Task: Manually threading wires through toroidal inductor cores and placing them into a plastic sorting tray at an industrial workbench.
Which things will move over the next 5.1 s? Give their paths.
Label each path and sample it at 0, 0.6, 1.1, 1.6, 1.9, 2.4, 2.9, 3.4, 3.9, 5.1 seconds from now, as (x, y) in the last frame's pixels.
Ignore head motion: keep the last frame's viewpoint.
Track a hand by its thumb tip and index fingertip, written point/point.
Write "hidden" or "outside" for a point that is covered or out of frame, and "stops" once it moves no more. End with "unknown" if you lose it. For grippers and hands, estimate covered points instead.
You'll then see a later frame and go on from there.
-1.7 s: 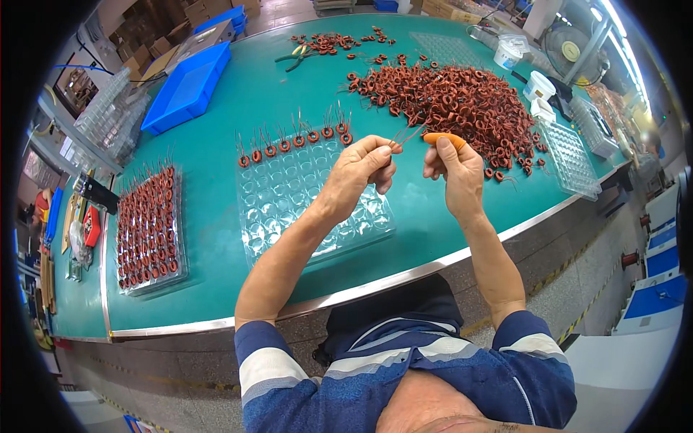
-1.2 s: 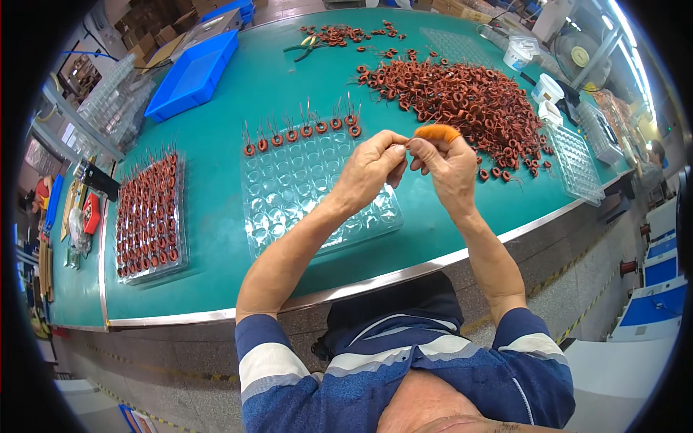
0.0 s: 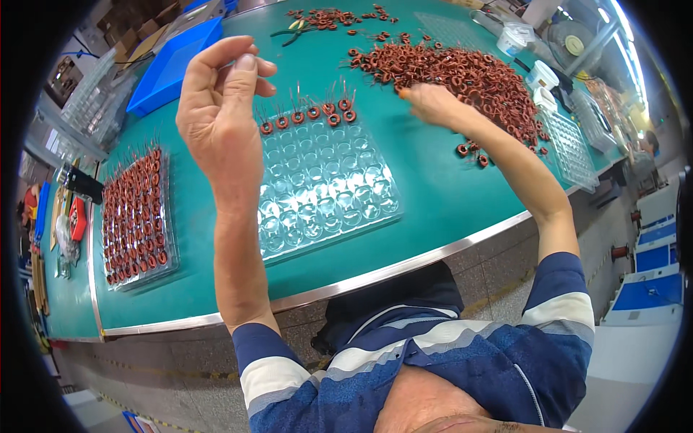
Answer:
copper-wound toroidal inductor: hidden hidden (378, 121) (391, 132) (390, 131) hidden hidden hidden hidden hidden
left hand: (245, 59)/(246, 41) (365, 104)/(358, 93) (373, 103)/(385, 116) (390, 120)/(393, 133) (389, 123)/(395, 130) (378, 117)/(389, 115) (382, 126)/(388, 118) (401, 124)/(403, 108) (380, 137)/(383, 148) (373, 143)/(371, 130)
right hand: (409, 104)/(408, 98) (405, 107)/(402, 84) (401, 159)/(400, 107) (409, 123)/(412, 112) (406, 122)/(409, 116) (414, 108)/(404, 111) (413, 106)/(403, 98) (433, 114)/(415, 123) (403, 122)/(398, 130) (387, 134)/(381, 145)

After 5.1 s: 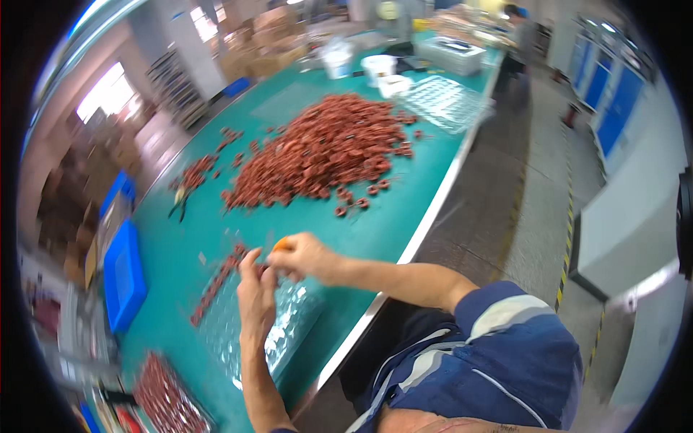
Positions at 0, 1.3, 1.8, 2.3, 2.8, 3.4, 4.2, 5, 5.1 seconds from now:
copper-wound toroidal inductor: hidden hidden hidden (253, 261) (249, 262) (231, 259) (236, 264) stops
left hand: (267, 267)/(263, 257) (300, 256)/(300, 242) (283, 257)/(275, 254) (256, 254)/(263, 244) (253, 253)/(261, 250) (238, 252)/(239, 245) (139, 293)/(133, 283) (149, 288)/(147, 278) (150, 285)/(149, 275)
right hand: (269, 256)/(273, 265) (293, 235)/(308, 242) (283, 232)/(287, 243) (261, 243)/(268, 247) (264, 216)/(262, 224) (236, 237)/(237, 228) (229, 258)/(227, 254) (273, 235)/(258, 223) (291, 227)/(277, 217)

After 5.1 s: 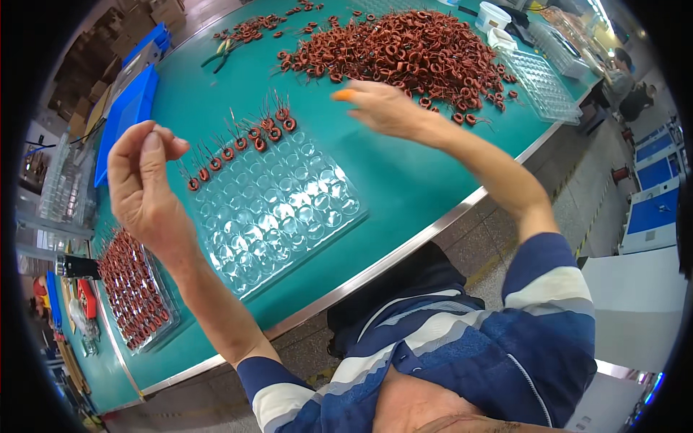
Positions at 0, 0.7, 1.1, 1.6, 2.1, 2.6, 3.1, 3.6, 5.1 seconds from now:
copper-wound toroidal inductor: hidden hidden hidden (359, 155) (341, 195) (335, 209) (327, 227) (329, 223) (318, 231)
left hand: (147, 138)/(149, 124) (298, 185)/(301, 183) (327, 177)/(326, 164) (357, 156)/(359, 142) (333, 182)/(345, 183) (333, 202)/(330, 180) (308, 216)/(315, 205) (319, 219)/(320, 208) (322, 232)/(315, 211)
right hand: (345, 116)/(332, 99) (397, 114)/(396, 109) (402, 101)/(394, 96) (372, 118)/(362, 107) (350, 190)/(344, 177) (363, 195)/(358, 186) (354, 217)/(359, 205) (355, 197)/(347, 188) (353, 205)/(344, 209)

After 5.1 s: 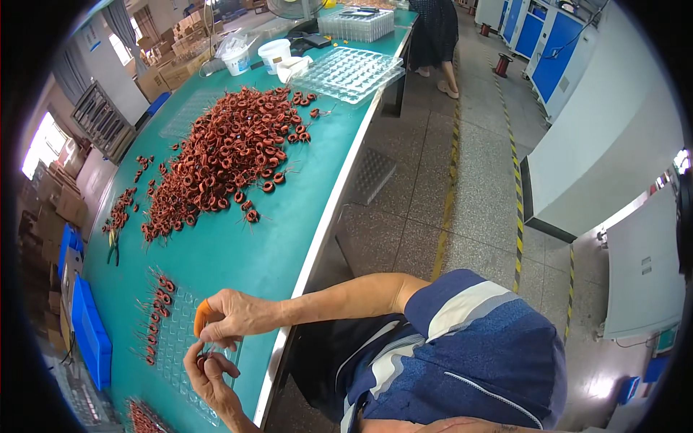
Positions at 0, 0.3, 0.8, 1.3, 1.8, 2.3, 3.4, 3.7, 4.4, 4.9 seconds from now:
copper-wound toroidal inductor: (202, 359) (202, 360) (198, 351) (213, 360) (221, 352) (203, 359) (211, 379) (218, 376) (217, 372) (221, 376)
left hand: (206, 358)/(202, 344) (194, 362)/(197, 348) (195, 346)/(186, 335) (222, 363)/(209, 346) (237, 346)/(215, 342) (206, 365)/(199, 350) (214, 373)/(204, 366) (220, 371)/(214, 363) (220, 369)/(211, 354) (221, 369)/(211, 358)
right hand: (202, 334)/(207, 336) (207, 349)/(200, 336) (197, 333)/(210, 342) (212, 339)/(216, 339) (213, 332)/(223, 333) (198, 335)/(207, 335) (197, 333)/(202, 339) (196, 333)/(201, 341) (202, 334)/(203, 325) (200, 338)/(199, 326)

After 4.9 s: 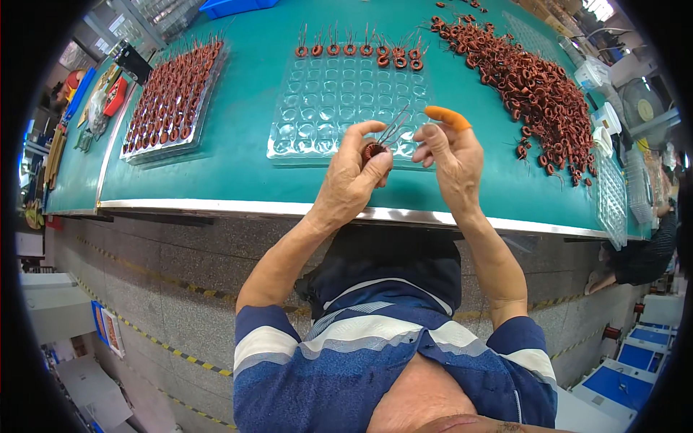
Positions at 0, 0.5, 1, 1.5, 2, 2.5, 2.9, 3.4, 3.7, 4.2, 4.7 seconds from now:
copper-wound toroidal inductor: (374, 153) (376, 161) (379, 144) (365, 52) (367, 58) stops
copper-wound toroidal inductor: (521, 153) (521, 153) (521, 153) (521, 153) (521, 153) (516, 149) (526, 150) (499, 122) (443, 161) (430, 167) (423, 157)
left hand: (388, 152)/(386, 134) (390, 166)/(379, 151) (386, 167)/(367, 139) (389, 181)/(382, 159) (375, 185)/(373, 168) (382, 182)/(383, 171) (384, 179)/(385, 169) (422, 169)/(419, 135) (451, 174)/(450, 141) (443, 181)/(444, 152) (439, 166)/(440, 149)
right hand: (431, 123)/(426, 115) (395, 145)/(404, 129) (398, 139)/(399, 128) (372, 41)/(371, 39) (445, 43)/(444, 31) (516, 153)/(514, 142) (529, 159)/(532, 151) (516, 132)/(514, 120) (467, 143)/(461, 129) (458, 149)/(447, 142) (459, 171)/(465, 160)

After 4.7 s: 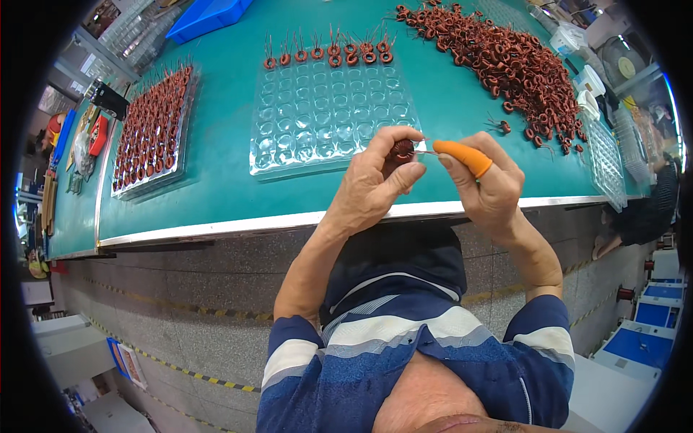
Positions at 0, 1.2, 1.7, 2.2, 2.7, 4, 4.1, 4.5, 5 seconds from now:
copper-wound toroidal inductor: (402, 152) (386, 156) (381, 170) (378, 165) (399, 178) (400, 179) (406, 182) (399, 172) (383, 172)
left hand: (420, 158)/(419, 141) (401, 163)/(400, 143) (399, 175)/(402, 163) (386, 163)/(391, 156) (405, 198)/(403, 170) (396, 171)/(410, 183) (400, 175)/(413, 187) (393, 170)/(408, 176) (389, 174)/(397, 168)
right hand: (441, 160)/(445, 148) (433, 138)/(416, 150) (420, 159)/(418, 156) (449, 154)/(440, 154) (414, 168)/(412, 178) (439, 157)/(422, 153) (438, 159)/(422, 164) (445, 158)/(438, 150) (400, 167)/(401, 159)

